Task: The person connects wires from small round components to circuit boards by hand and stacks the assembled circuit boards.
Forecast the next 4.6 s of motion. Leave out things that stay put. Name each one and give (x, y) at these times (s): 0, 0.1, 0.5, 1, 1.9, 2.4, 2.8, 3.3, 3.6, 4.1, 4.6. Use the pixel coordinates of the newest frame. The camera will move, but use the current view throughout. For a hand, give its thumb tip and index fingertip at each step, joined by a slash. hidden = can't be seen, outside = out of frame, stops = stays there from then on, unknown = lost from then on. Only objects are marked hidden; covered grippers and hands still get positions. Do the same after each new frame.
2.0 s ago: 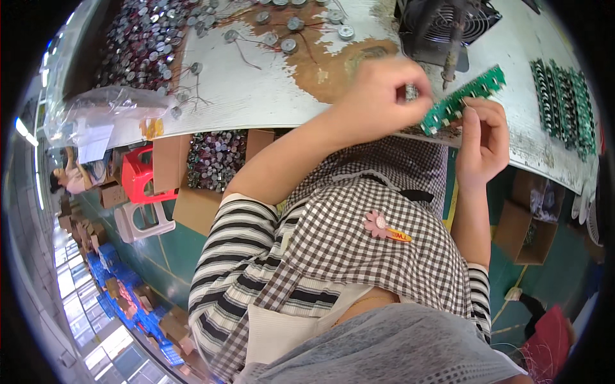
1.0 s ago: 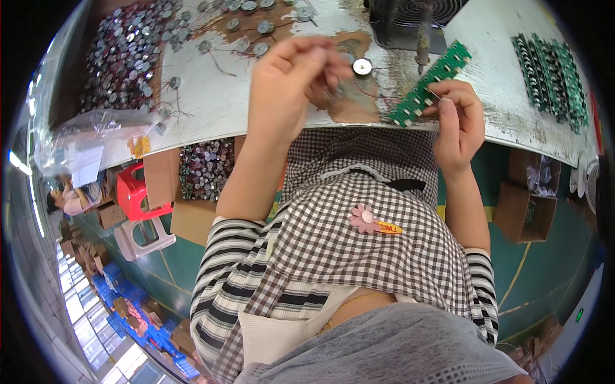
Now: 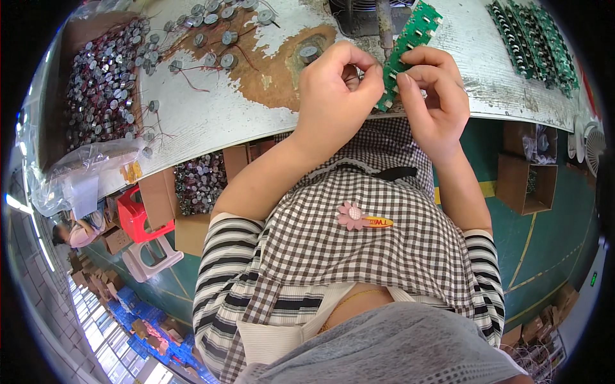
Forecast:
green circuit board strip: (405, 50) (404, 49) (401, 57) (400, 52) (402, 59) (389, 77) (392, 72) (389, 74) (386, 76) (389, 77) (394, 63)
round silver wired component: (265, 17) (265, 17) (265, 17) (265, 17) (265, 17) (265, 17) (248, 29) hidden hidden hidden hidden
left hand: (375, 70)/(368, 69) (378, 64)/(371, 63) (374, 75)/(367, 74) (379, 67)/(371, 64) (383, 76)/(372, 73) (253, 22)/(240, 18) (266, 24)/(255, 26) (293, 81)/(290, 79) (353, 81)/(355, 79) (370, 80)/(363, 76) (379, 61)/(373, 61)
right hand: (400, 77)/(407, 77) (400, 72)/(407, 71) (395, 82)/(401, 80) (397, 70)/(405, 69) (398, 78)/(406, 77) (415, 72)/(414, 75) (404, 75)/(407, 78) (406, 81)/(411, 82) (393, 84)/(399, 84) (402, 88)/(411, 87) (400, 74)/(407, 71)

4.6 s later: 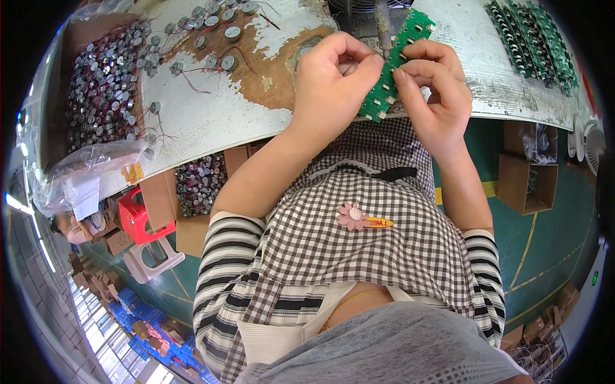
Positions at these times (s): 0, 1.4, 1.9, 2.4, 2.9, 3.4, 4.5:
green circuit board strip: (393, 63) (393, 75) (390, 88) (389, 90) (382, 84) (386, 85) (384, 89)
round silver wired component: (229, 62) (229, 62) (229, 62) (209, 60) (335, 123) hidden hidden
left hand: (378, 62)/(372, 62) (381, 77)/(375, 74) (216, 55)/(208, 54) (191, 58)/(182, 51) (360, 72)/(361, 70) (375, 70)/(371, 72) (376, 75)/(370, 75)
right hand: (399, 75)/(406, 71) (398, 79)/(405, 76) (423, 72)/(424, 72) (421, 71)/(420, 72) (401, 81)/(405, 79) (401, 80)/(409, 79) (396, 79)/(403, 76)

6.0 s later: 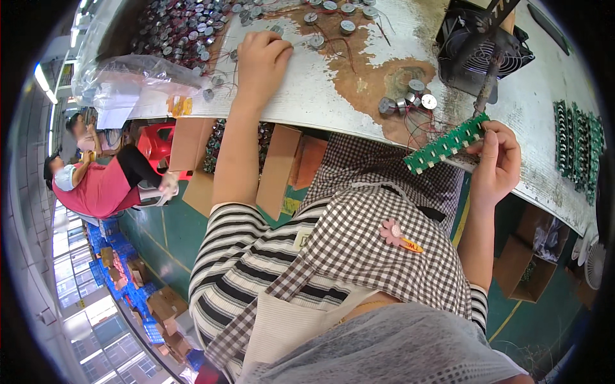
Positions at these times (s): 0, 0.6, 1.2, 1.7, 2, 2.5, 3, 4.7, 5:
left hand: (286, 47)/(291, 39) (445, 132)/(439, 133) (453, 127)/(450, 127) (456, 128)/(455, 125) (456, 126)/(452, 127) (457, 126)/(451, 128) (350, 25)/(343, 12) (448, 122)/(443, 120) (458, 119)/(453, 115)
right hand: (490, 133)/(489, 134) (466, 138)/(472, 138) (472, 130)/(477, 132) (475, 134)/(480, 134) (475, 132)/(481, 132) (472, 132)/(478, 132) (480, 135)/(482, 135) (470, 142)/(477, 143) (474, 139)/(479, 139)

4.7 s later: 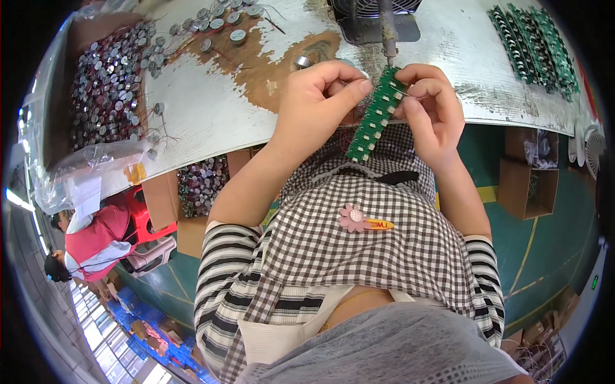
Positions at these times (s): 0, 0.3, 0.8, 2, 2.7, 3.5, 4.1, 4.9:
green circuit board strip: (376, 115) (379, 113) (382, 114) (384, 119) (307, 98) (283, 101) (286, 101) (276, 86)
left hand: (367, 85)/(363, 85) (377, 77)/(371, 76) (381, 77)/(374, 78) (384, 76)/(378, 70) (259, 81)/(266, 72) (261, 89)/(273, 84) (269, 75)/(294, 82) (270, 85)/(292, 91)
right hand: (402, 95)/(410, 92) (404, 90)/(409, 88) (403, 86)/(408, 84) (404, 83)/(408, 81) (404, 130)/(400, 120) (277, 71)/(286, 71) (287, 98)/(298, 89) (301, 106)/(309, 94)

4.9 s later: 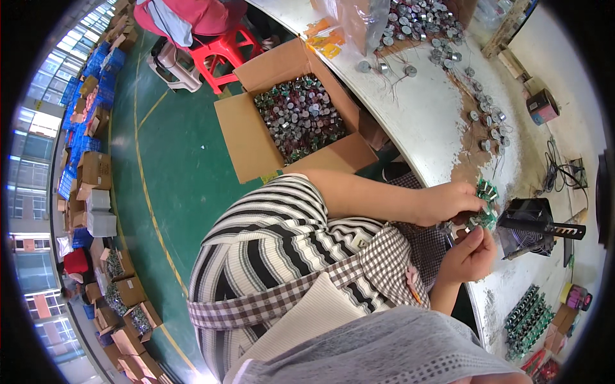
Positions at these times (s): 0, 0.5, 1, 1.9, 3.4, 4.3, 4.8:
green circuit board strip: (482, 207) (375, 110) hidden hidden hidden hidden hidden
green circuit board strip: (523, 310) (523, 310) (523, 310) (513, 309) (475, 256) (489, 267) (503, 268)
round silver wired component: (473, 115) (473, 115) (473, 115) (473, 115) (473, 115) (455, 167) (447, 245)
left hand: (485, 206)/(480, 216) (380, 130)/(384, 139) (325, 63)/(318, 51) (451, 254)/(459, 254) (458, 274)/(461, 264) (475, 155)/(475, 158) (478, 252)/(475, 249)
right hand: (478, 228)/(480, 226) (458, 226)/(461, 221) (479, 264)/(487, 265) (492, 317)/(497, 320) (454, 270)/(460, 267) (478, 278)/(477, 276) (476, 270)/(479, 274)

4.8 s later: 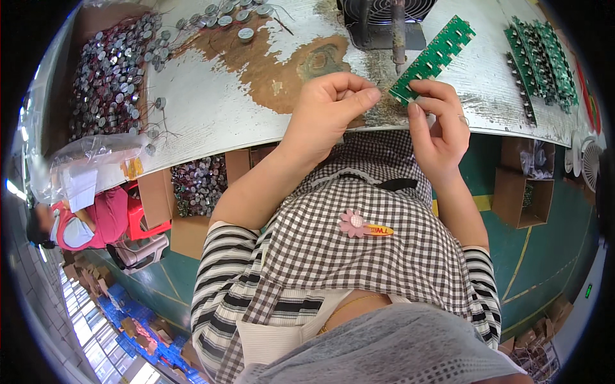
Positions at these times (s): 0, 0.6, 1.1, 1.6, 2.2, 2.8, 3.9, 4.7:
green circuit board strip: (431, 60) (435, 49) (439, 46) (438, 50) (436, 51) (420, 72) hidden (418, 66)
round silver wired component: (338, 140) (356, 131) hidden hidden hidden (323, 58) stops
round silver wired component: (246, 35) (246, 35) (246, 35) (246, 35) (246, 35) (246, 35) (246, 81) (324, 121)
thin solder wire: (404, 97) (405, 86) (409, 81) (408, 92) hidden hidden hidden hidden
left hand: (379, 93)/(377, 92) (388, 82)/(386, 82) (390, 78)/(389, 78) (392, 90)/(389, 89) (392, 90)/(386, 90) (228, 20)/(230, 12) (255, 82)/(238, 71) (320, 85)/(329, 86)
right hand: (410, 103)/(419, 102) (414, 94)/(422, 93) (417, 91)/(425, 89) (414, 99)/(425, 100) (413, 97)/(422, 98) (432, 91)/(433, 95) unknown

